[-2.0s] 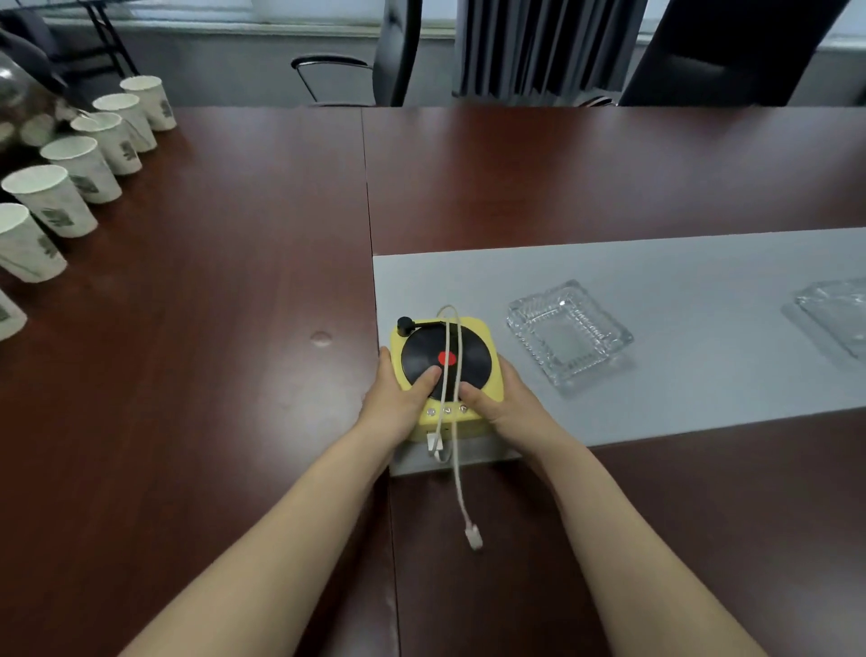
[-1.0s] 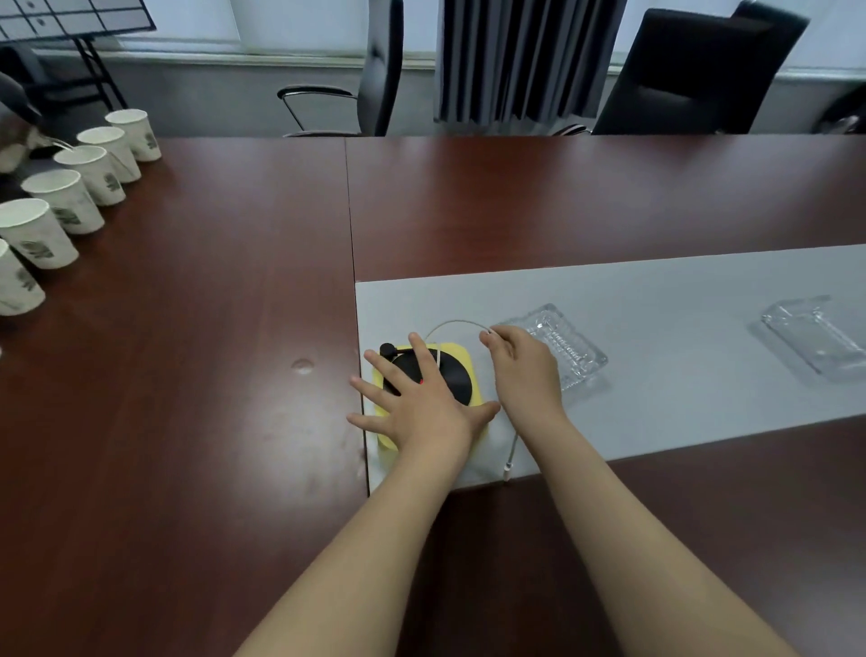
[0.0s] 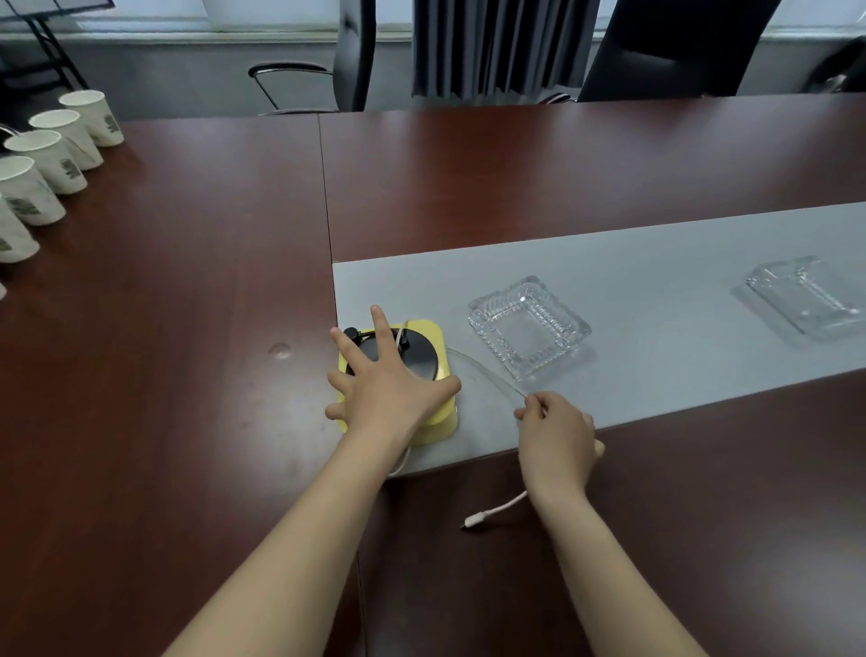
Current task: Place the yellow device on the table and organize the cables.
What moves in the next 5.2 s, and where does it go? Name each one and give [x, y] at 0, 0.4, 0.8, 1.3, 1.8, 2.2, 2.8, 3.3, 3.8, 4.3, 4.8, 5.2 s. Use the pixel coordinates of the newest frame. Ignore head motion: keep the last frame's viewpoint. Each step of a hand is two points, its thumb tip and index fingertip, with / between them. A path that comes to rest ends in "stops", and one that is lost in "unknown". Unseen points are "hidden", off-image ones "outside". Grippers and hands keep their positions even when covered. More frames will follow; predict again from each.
yellow turntable-style speaker: [406, 366] [402, 368] [400, 376] [406, 374] [398, 368] [396, 363] [396, 375] [389, 378] [397, 373] [405, 353] [392, 343] [385, 354]
white USB cable: [501, 381] [504, 416] [467, 360] [470, 367] [483, 389] [515, 425] [576, 474] [463, 469] [441, 469] [418, 367] [502, 370] [591, 427]
left hand: [451, 379]/[373, 304] [456, 377]/[368, 313] [465, 428]/[372, 336] [469, 415]/[384, 336] [465, 397]/[366, 327] [457, 383]/[364, 318] [456, 406]/[375, 335] [320, 366]/[319, 361] [358, 342]/[374, 363] [378, 324]/[357, 321] [340, 316]/[347, 320] [339, 325]/[345, 334]
right hand: [537, 398]/[518, 405] [535, 451]/[536, 453] [476, 383]/[477, 362] [493, 380]/[485, 372] [508, 396]/[500, 390] [549, 443]/[539, 433] [644, 497]/[621, 481] [434, 333]/[440, 327] [375, 319]/[416, 305] [414, 302]/[421, 279] [478, 290]/[480, 281] [539, 345]/[539, 334]

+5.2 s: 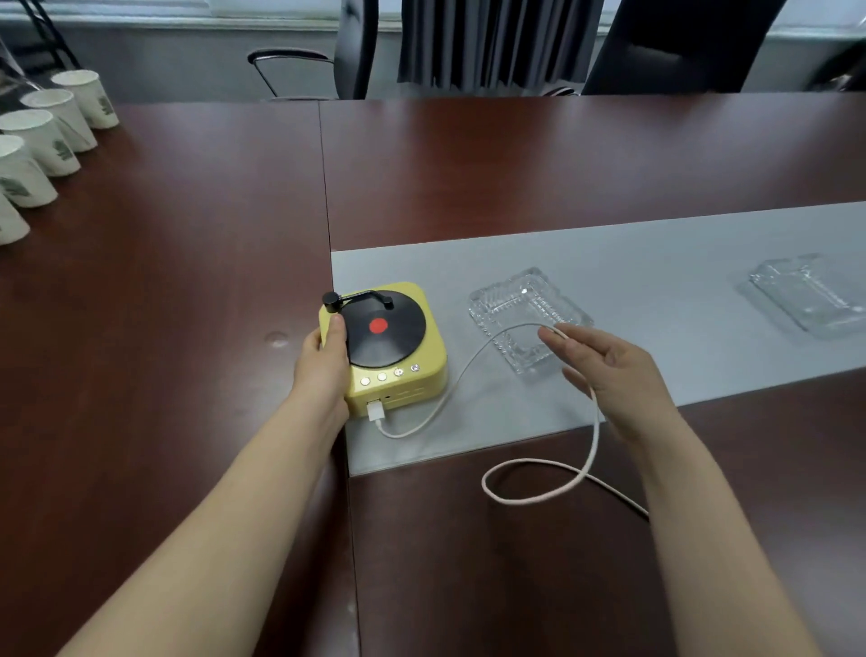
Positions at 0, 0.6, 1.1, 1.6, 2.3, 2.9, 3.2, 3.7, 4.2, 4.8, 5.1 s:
white USB cable: [595, 420] [632, 452] [608, 460] [594, 430] [586, 558] outside outside outside outside outside outside
left hand: [338, 313]/[343, 323] [355, 310]/[354, 323] [341, 313]/[317, 316] [640, 520]/[666, 565] unknown
right hand: [543, 336]/[543, 325] [574, 363]/[560, 347] [544, 363]/[538, 347] [583, 339]/[572, 324] outside unknown

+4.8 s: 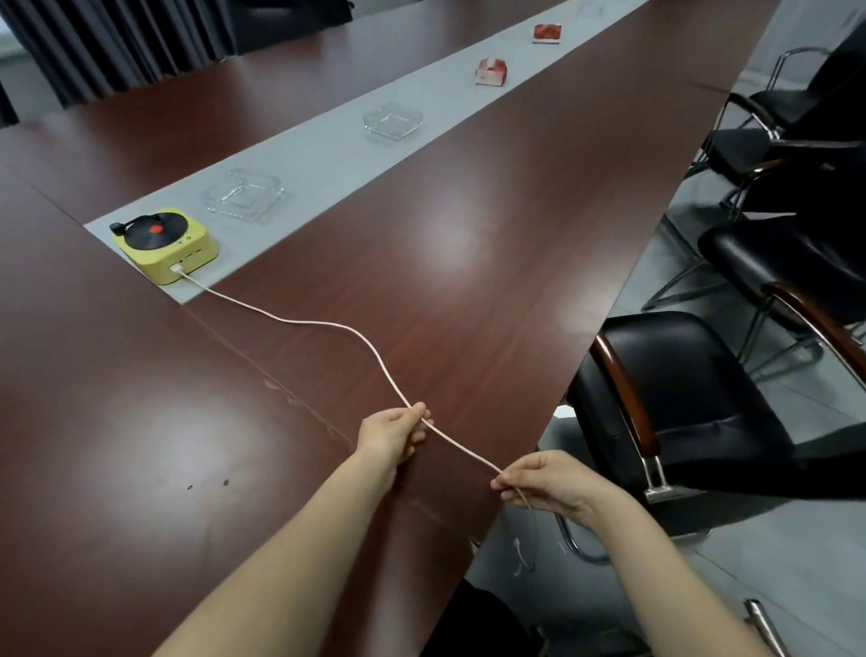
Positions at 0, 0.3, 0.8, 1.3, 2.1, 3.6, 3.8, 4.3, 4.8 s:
white USB cable: [395, 386] [399, 392] [276, 345] stops
left hand: [422, 400]/[431, 413] [422, 406]/[429, 420] [402, 400]/[406, 431] [238, 229]/[252, 241] [127, 233]/[115, 242] [167, 252]/[140, 238] stops
right hand: [499, 481]/[495, 484] [496, 478]/[497, 484] [486, 463]/[487, 463] [321, 255]/[315, 252] [163, 211]/[189, 209] [180, 218]/[191, 218] stops

